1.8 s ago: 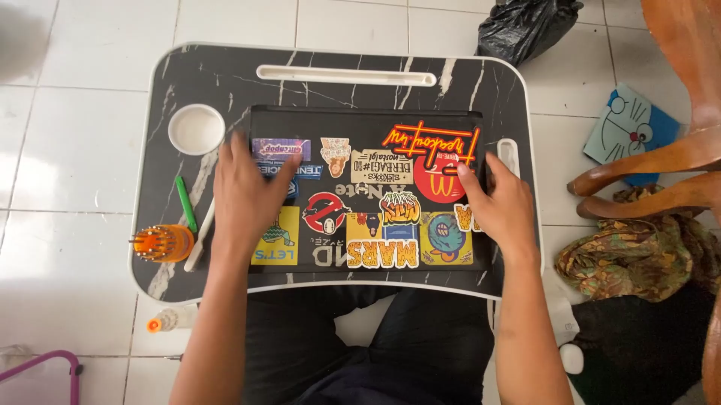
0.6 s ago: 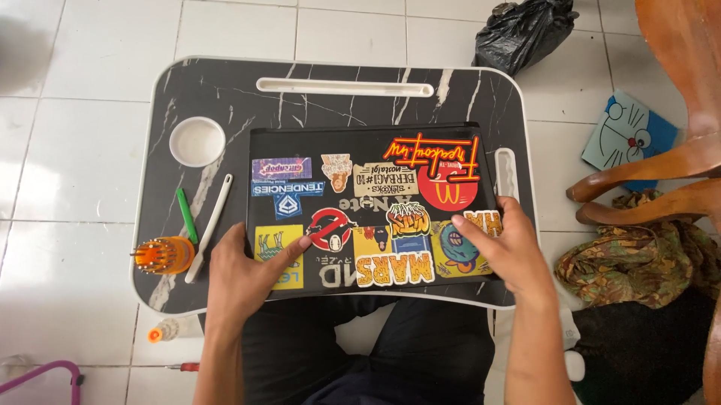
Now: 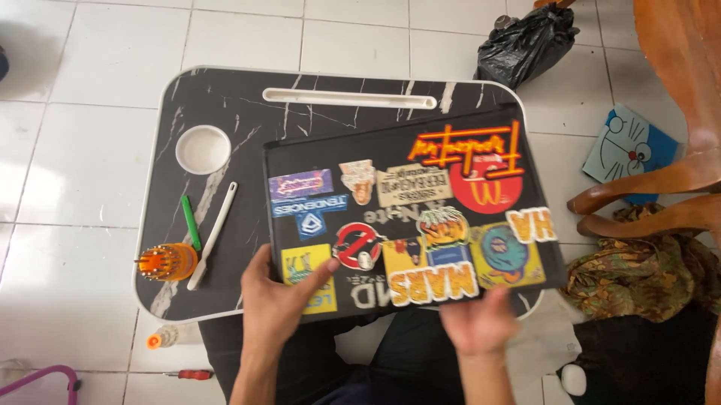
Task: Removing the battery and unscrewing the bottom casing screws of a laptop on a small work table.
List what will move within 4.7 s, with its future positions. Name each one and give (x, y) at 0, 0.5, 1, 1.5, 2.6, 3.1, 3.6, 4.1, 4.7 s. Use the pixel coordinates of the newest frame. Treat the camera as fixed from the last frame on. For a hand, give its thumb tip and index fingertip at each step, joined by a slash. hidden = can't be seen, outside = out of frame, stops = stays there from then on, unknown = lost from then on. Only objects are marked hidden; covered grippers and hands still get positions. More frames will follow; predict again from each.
black laptop with stickers: (408, 211) (528, 199) (513, 175) (385, 200) (363, 220) (361, 217) (368, 212) (366, 215) (375, 212)
left hand: (333, 266)/(302, 258) (416, 214)/(343, 128) (349, 61)/(451, 21) (273, 103)/(288, 64) (270, 171)/(241, 142) (277, 167)/(252, 143) (280, 158)/(250, 140) (279, 163)/(254, 142) (305, 161)/(285, 124)
right hand: (500, 295)/(502, 237) (558, 283)/(607, 251) (521, 244)/(491, 227) (376, 310)/(388, 247) (328, 281)/(302, 261) (372, 295)/(363, 258) (483, 218)/(497, 182) (473, 223)/(480, 187) (453, 193)/(464, 150)

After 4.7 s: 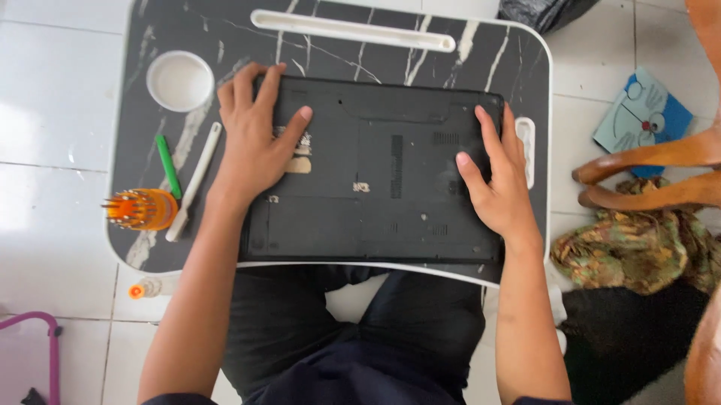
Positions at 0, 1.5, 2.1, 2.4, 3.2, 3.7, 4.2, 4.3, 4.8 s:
left hand: (305, 114)/(285, 69) (304, 108)/(280, 64) (304, 110)/(280, 64) (305, 112)/(280, 65) (286, 97)/(278, 67) (283, 99)/(278, 70) (290, 90)/(286, 77) (282, 82)/(286, 74) (308, 94)/(276, 75)
right hand: (461, 160)/(477, 114) (436, 133)/(438, 95) (438, 130)/(442, 92) (437, 133)/(441, 92) (441, 134)/(443, 99) (434, 133)/(441, 98) (428, 119)/(436, 93) (431, 118)/(437, 93) (432, 112)/(437, 98)

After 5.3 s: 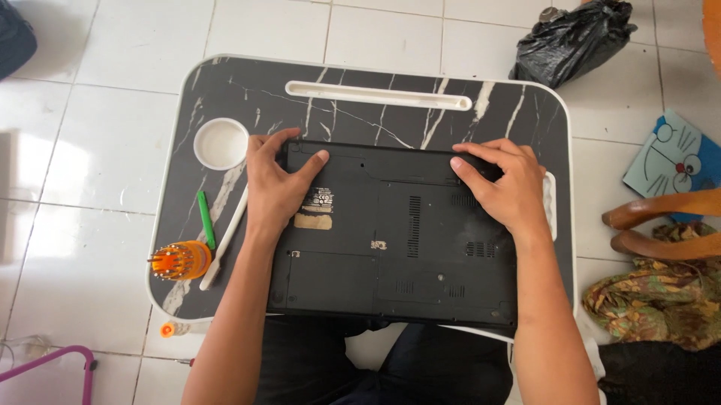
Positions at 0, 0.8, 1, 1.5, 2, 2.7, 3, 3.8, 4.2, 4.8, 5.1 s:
black laptop battery: (397, 162) (387, 158) (383, 155) (401, 158) (404, 159) (401, 157) (400, 158) (401, 153) stops
left hand: (329, 158)/(299, 135) (328, 157)/(284, 130) (330, 157)/(286, 129) (332, 157)/(311, 127) (326, 157)/(313, 132) (351, 152)/(304, 125) (350, 151)/(308, 132) (327, 146)/(293, 121) (338, 152)/(295, 125) stops
right hand: (454, 162)/(457, 148) (375, 160)/(390, 150) (380, 157)/(390, 150) (463, 154)/(480, 156) (493, 162)/(493, 151) (466, 161)/(471, 152) (468, 151)/(469, 148) (460, 150)/(461, 143) (450, 153)/(455, 144) (420, 158)/(425, 144) (356, 140)/(363, 140)

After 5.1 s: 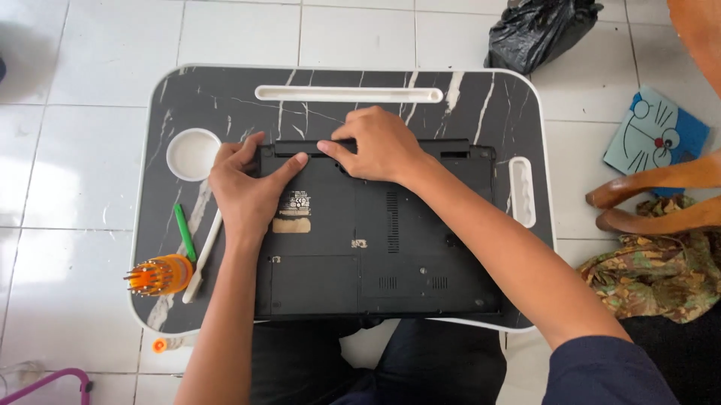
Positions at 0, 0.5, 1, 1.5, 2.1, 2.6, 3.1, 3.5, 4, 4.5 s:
black laptop battery: (372, 153) (361, 148) (371, 148) (373, 122) (371, 122) stops
orange screwdriver bit holder: (160, 275) (160, 275) (160, 275) (160, 275) (160, 275) (156, 279) (161, 267) (166, 269) (165, 265) (336, 241)
left hand: (304, 160)/(258, 135) (302, 159)/(258, 137) (304, 161)/(260, 138) (301, 161)/(263, 140) (269, 216)/(219, 185) (177, 302)/(101, 270) (186, 276)/(136, 255) (195, 272)/(136, 256) (185, 269)/(140, 256) (341, 263)/(320, 227)
right hand: (325, 145)/(333, 145) (357, 149)/(363, 136) (387, 134)/(388, 130) (394, 116)/(396, 107) (418, 132)/(414, 111) (434, 164)/(426, 147) (437, 161)/(429, 147) (432, 164)/(425, 152) (437, 163)/(430, 152) (443, 159)/(435, 147)

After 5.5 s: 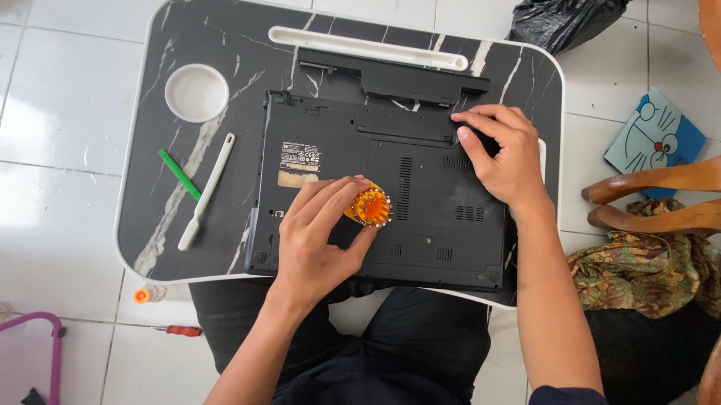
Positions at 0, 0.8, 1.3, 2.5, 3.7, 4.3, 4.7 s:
orange screwdriver bit holder: (366, 205) (289, 199) (142, 208) (147, 210) stops
red-handled screwdriver: (180, 330) (180, 330) (180, 330) hidden (380, 199) (404, 203) (439, 207)
left hand: (374, 216)/(369, 179) (304, 217)/(271, 175) (171, 214)/(113, 200) (182, 340)/(154, 341) (383, 210)/(342, 171) (373, 211)/(375, 201) (398, 211)/(397, 208)
right hand: (460, 128)/(451, 119) (454, 158)/(450, 133) (458, 157)/(449, 135) (554, 132)/(537, 117) (392, 233)/(392, 195) (412, 207)/(399, 194) (444, 212)/(443, 195)

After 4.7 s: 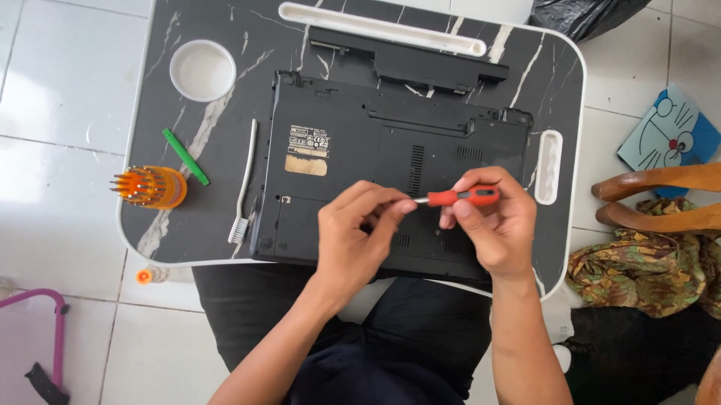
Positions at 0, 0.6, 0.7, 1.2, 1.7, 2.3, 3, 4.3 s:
black laptop with stickers: (392, 180) (392, 180) (394, 182) (389, 178) (390, 177) (389, 178) (396, 178) (377, 178)
red-handled screwdriver: (453, 198) (525, 188) (547, 194) (570, 226) (573, 219) (572, 225) (568, 242) (555, 273)
left hand: (409, 201)/(408, 198) (351, 262)/(309, 203) (330, 271)/(279, 204) (315, 267)/(258, 180) (308, 262)/(258, 186) (306, 267)/(235, 200) (315, 228)/(267, 184) (346, 185)/(290, 122)
right hand: (455, 204)/(455, 187) (534, 189)/(530, 176) (554, 193)/(554, 181) (578, 227)/(583, 206) (588, 218)/(585, 194) (588, 221)/(588, 199) (584, 240)/(581, 222) (532, 270)/(546, 262)

